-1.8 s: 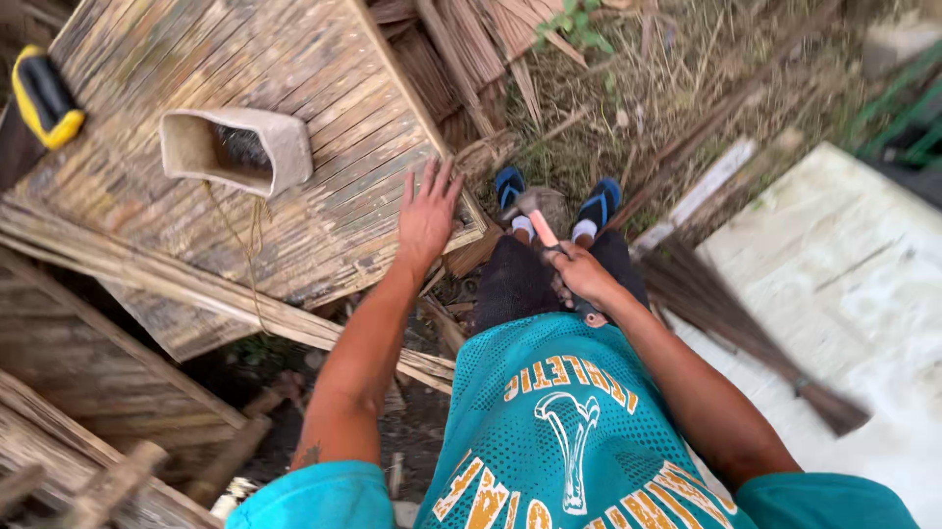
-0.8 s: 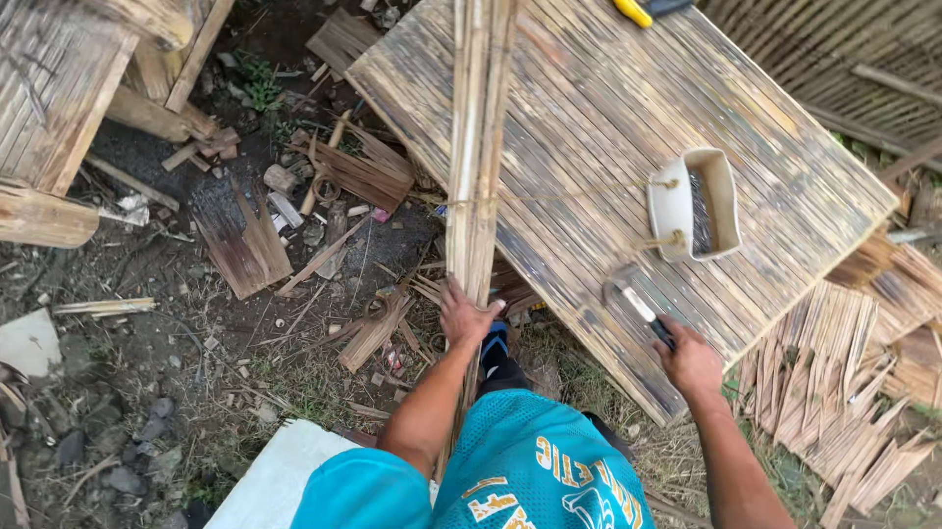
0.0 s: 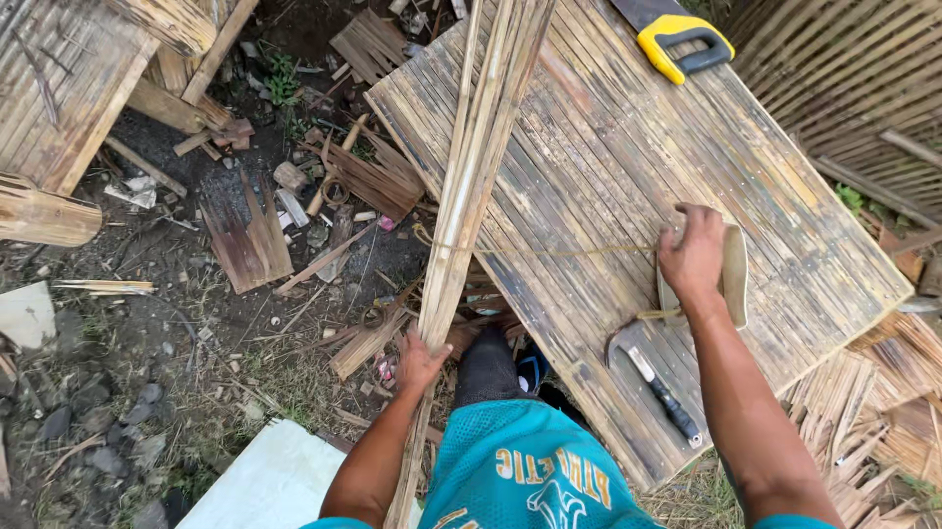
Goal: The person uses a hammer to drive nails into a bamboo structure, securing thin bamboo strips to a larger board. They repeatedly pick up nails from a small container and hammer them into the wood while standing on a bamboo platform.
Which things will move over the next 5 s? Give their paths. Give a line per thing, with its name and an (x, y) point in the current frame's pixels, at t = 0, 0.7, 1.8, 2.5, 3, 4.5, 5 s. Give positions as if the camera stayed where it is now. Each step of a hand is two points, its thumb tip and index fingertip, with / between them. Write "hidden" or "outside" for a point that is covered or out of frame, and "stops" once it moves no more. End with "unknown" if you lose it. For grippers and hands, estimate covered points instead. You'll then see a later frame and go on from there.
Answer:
white plastic nail container with rope: (706, 276) (704, 298) stops
hand saw with yellow handle: (648, 15) (648, 15) (648, 15) (674, 159) (679, 166) (765, 170) (765, 170)
bundle of long bamboo strips: (468, 191) (503, 91) (508, 64) (502, 76) (525, 90) (562, 238) (589, 241)
left hand: (450, 341)/(410, 312) (441, 209)/(423, 203) (496, 167)/(460, 124) (498, 168)/(453, 123) (505, 165)/(486, 135) (511, 197)/(542, 193) (505, 215)/(554, 198)
right hand: (667, 226)/(678, 203) (500, 281)/(497, 271) (645, 112)/(688, 75) (575, 230)/(598, 239) (567, 232)/(581, 229) (614, 336)/(624, 348) (661, 327)/(709, 337)

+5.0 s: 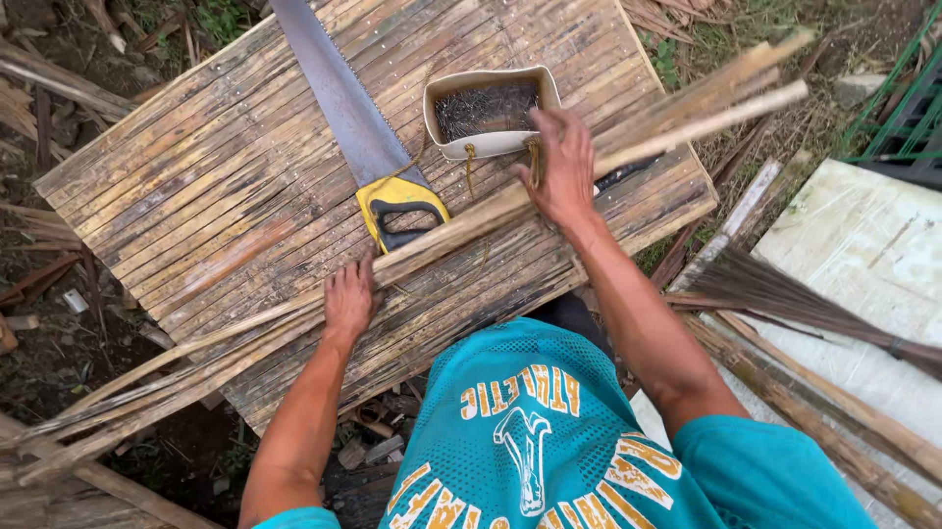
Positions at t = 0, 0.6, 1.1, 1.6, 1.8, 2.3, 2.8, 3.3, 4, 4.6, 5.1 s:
white plastic nail container with rope: (490, 112) (468, 71) (462, 67) stops
bundle of long bamboo strips: (419, 253) (400, 238) (409, 232) (410, 231) (409, 232) (410, 228) (402, 232) (404, 230) (410, 227) (414, 221) (413, 219)
left hand: (385, 297)/(367, 246) (338, 275)/(337, 245) (372, 275)/(338, 241) (337, 240)/(333, 229) (344, 228)/(333, 221) (375, 262)/(356, 240) (379, 263)/(369, 242) (407, 247)/(395, 229) (400, 238)/(396, 211) (408, 228)/(391, 205) (423, 243)/(397, 211)
right hand: (522, 168)/(539, 122) (519, 94)/(510, 92) (521, 212)/(512, 198) (508, 212)/(502, 173) (506, 209)/(495, 178) (541, 201)/(547, 167) (570, 174)/(583, 138) (563, 184)/(562, 156) (581, 164)/(588, 165) (564, 156)/(563, 161) (561, 153)/(585, 154)

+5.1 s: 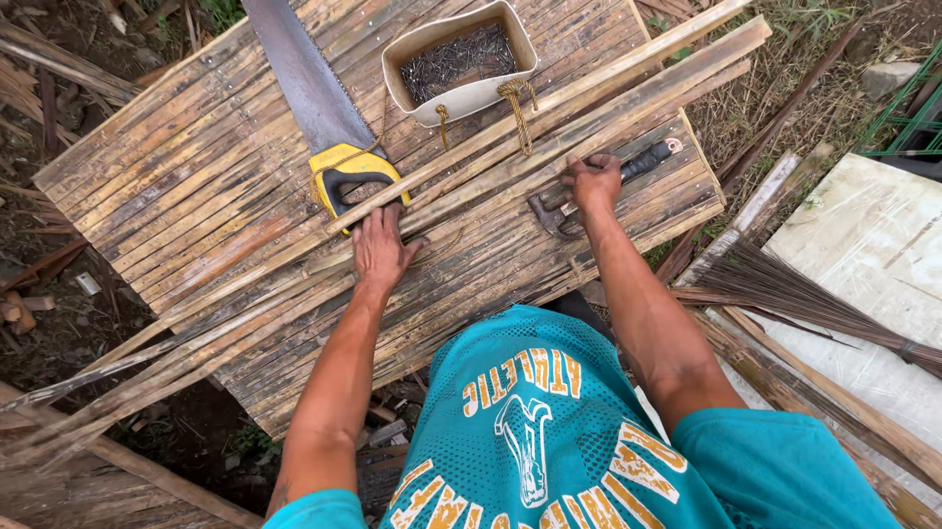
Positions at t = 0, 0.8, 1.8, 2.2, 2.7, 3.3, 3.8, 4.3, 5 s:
bundle of long bamboo strips: (412, 216) (412, 223) (425, 208) (424, 202) (424, 206) (426, 216) (427, 226) (429, 226) (422, 229)
left hand: (422, 240)/(396, 207) (407, 227)/(391, 206) (393, 220)/(377, 208) (397, 226)/(378, 209) (394, 218)/(373, 200) (407, 234)/(394, 199) (406, 233)/(397, 210) (406, 224)/(400, 207) (410, 241)/(408, 226)
right hand: (567, 150)/(591, 151) (564, 165)/(561, 143) (547, 178)/(551, 157) (558, 163)/(543, 135) (563, 179)/(568, 149) (575, 170)/(581, 149) (624, 100)/(622, 99) (621, 145)/(619, 126) (624, 153)/(628, 151)

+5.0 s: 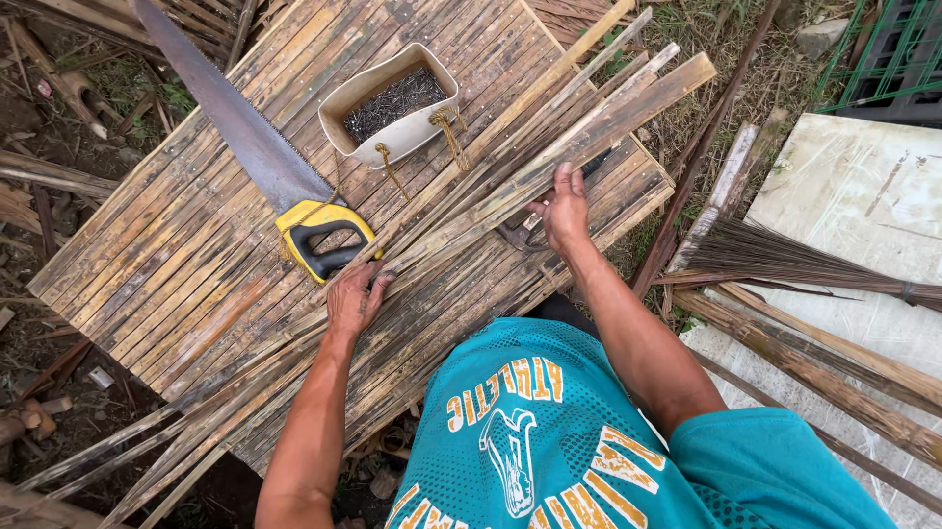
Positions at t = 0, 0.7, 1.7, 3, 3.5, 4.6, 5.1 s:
claw hammer with orange and black handle: (553, 200) (553, 200) (553, 200) (608, 279) (576, 321) (556, 307) (560, 313)
bundle of long bamboo strips: (390, 264) (359, 276) (488, 199) stops
single thin bamboo strip: (434, 242) (410, 265) (456, 335) (412, 298) (432, 312) (456, 367) (457, 373)
left hand: (386, 277)/(382, 264) (413, 270)/(402, 251) (468, 325)/(461, 318) (415, 300)/(410, 281) (444, 312)/(443, 292) (431, 391)/(435, 367) (420, 349)/(428, 349)
right hand: (567, 159)/(575, 156) (584, 142)/(596, 152) (662, 209)/(660, 199) (535, 274)/(563, 255) (578, 262)/(582, 254) (561, 259)/(589, 248) (559, 268)/(594, 258)

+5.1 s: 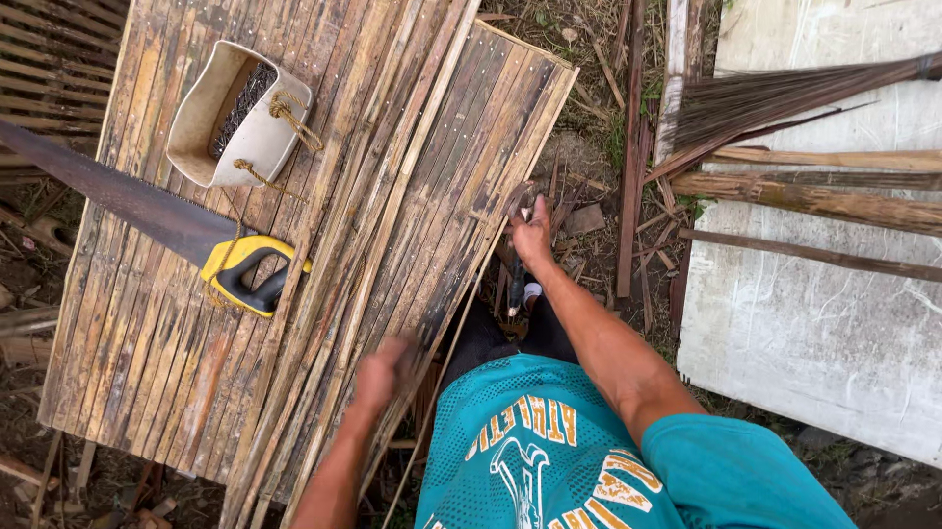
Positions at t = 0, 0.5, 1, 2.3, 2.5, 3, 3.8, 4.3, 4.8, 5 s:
claw hammer with orange and black handle: (520, 253) (525, 260) (510, 257) (521, 263) (595, 212) (579, 189) (550, 196) (579, 205) (589, 194) (563, 197)
white plastic nail container with rope: (238, 116) (238, 116) (238, 116) (238, 116) (238, 116) (238, 116) (238, 116) (238, 116) (238, 116) (255, 139)
single thin bamboo strip: (449, 353) (457, 338) (441, 335) (455, 304) (449, 305) (452, 300) (450, 302) (459, 302) stops
left hand: (402, 344)/(413, 341) (269, 124)/(259, 113) (188, 146)/(187, 137) (550, 108)/(549, 106) (545, 105)/(542, 104) (538, 109)/(543, 106) (522, 135)/(548, 88) (380, 100)/(367, 48) (243, 135)/(239, 123) (254, 144)/(252, 131)
right hand: (507, 208)/(543, 182) (515, 223)/(544, 187) (495, 226)/(516, 203) (527, 205)/(519, 212) (571, 212)/(580, 199) (570, 190)/(559, 179) (547, 197)/(531, 192) (574, 199)/(560, 198) (587, 192)/(572, 193) (563, 192)/(549, 196)

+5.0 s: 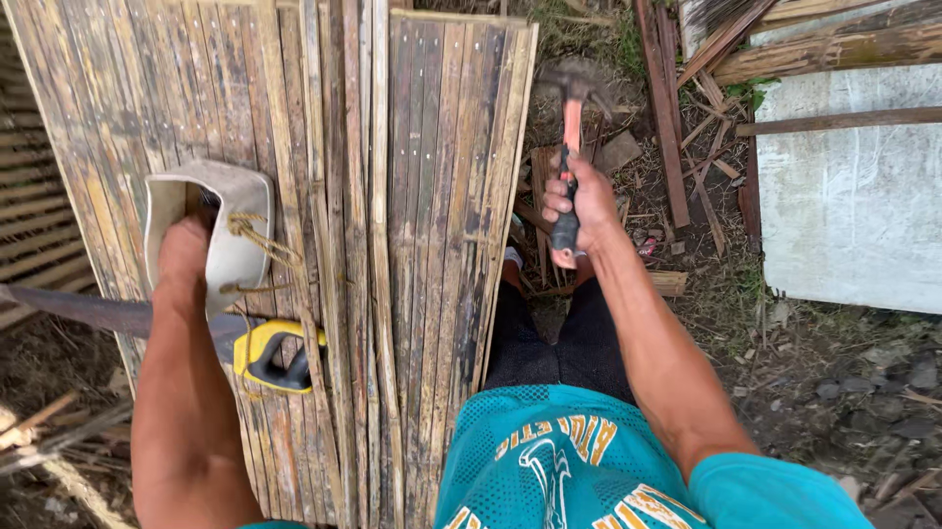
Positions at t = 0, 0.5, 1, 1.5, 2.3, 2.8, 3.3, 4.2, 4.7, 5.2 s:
claw hammer with orange and black handle: (570, 165) (577, 227) (578, 255) (577, 253) (614, 257) (568, 256) (552, 237) (532, 184) (512, 200) (514, 167)
single thin bamboo strip: (489, 316) (489, 316) (489, 316) (474, 318) (466, 315) (474, 311) (483, 295) (498, 349) (486, 349) (496, 346)
large slatted bamboo panel: (294, 264) (294, 264) (294, 264) (294, 264) (294, 264) (294, 264) (294, 264) (320, 304) (320, 299) (330, 296)
left hand: (228, 218)/(222, 204) (203, 222)/(198, 220) (424, 180)/(430, 168) (489, 168)/(484, 171) (476, 277)/(479, 266) (485, 275)/(482, 269) (495, 277)/(489, 268) (466, 449)/(462, 452) (451, 432)/(477, 397) (471, 418)/(480, 378)
right hand: (569, 154)/(554, 165) (578, 218)/(565, 225) (578, 242)/(565, 251) (567, 253)/(554, 255) (615, 256)/(599, 258) (569, 251)/(560, 257) (552, 229)/(541, 238) (501, 159)/(472, 172) (475, 182)/(446, 198) (474, 148)/(448, 168)

